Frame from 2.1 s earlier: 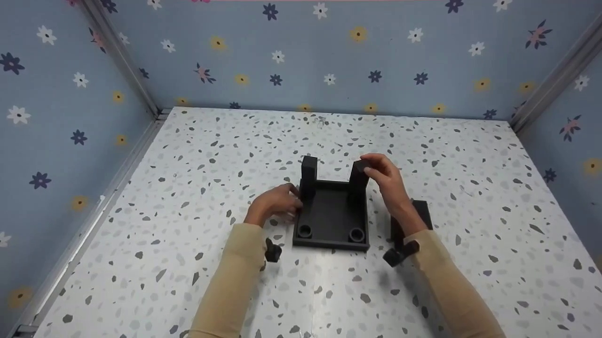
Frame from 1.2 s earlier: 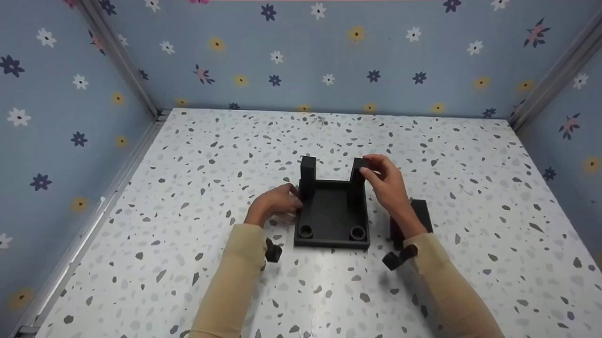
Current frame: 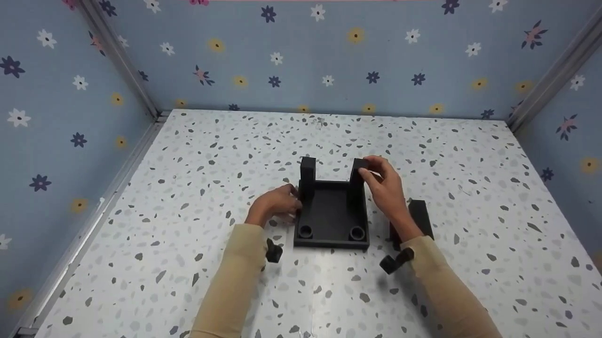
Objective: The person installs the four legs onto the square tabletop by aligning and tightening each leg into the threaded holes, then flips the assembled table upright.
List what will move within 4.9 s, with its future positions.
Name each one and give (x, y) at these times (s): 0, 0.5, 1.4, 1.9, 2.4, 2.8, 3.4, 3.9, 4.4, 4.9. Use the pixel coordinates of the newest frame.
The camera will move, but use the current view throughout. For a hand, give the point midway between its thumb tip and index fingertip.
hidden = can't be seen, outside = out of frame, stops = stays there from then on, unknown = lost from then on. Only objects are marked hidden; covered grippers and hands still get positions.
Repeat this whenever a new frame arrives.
right hand: (355, 160) (364, 157) (398, 164) (412, 173) (421, 178) (417, 184) (409, 196) (411, 195) (413, 192) (411, 184)

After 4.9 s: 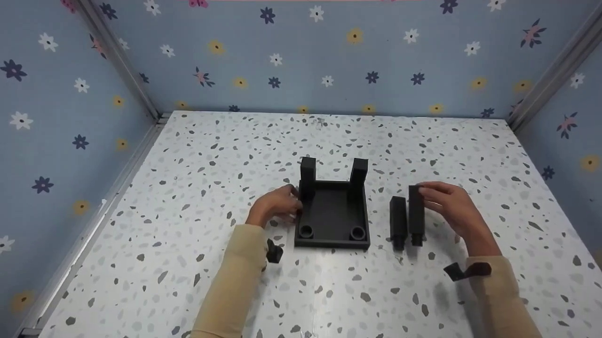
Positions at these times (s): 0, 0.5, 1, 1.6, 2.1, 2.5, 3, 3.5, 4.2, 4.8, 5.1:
black square table leg: (417, 214) (404, 208) (390, 206) (357, 209) (335, 208) (318, 209) (307, 211) (303, 217) stops
right hand: (412, 183) (403, 176) (387, 174) (353, 178) (334, 178) (318, 183) (304, 189) (298, 199) (301, 205) (303, 206) (307, 202)

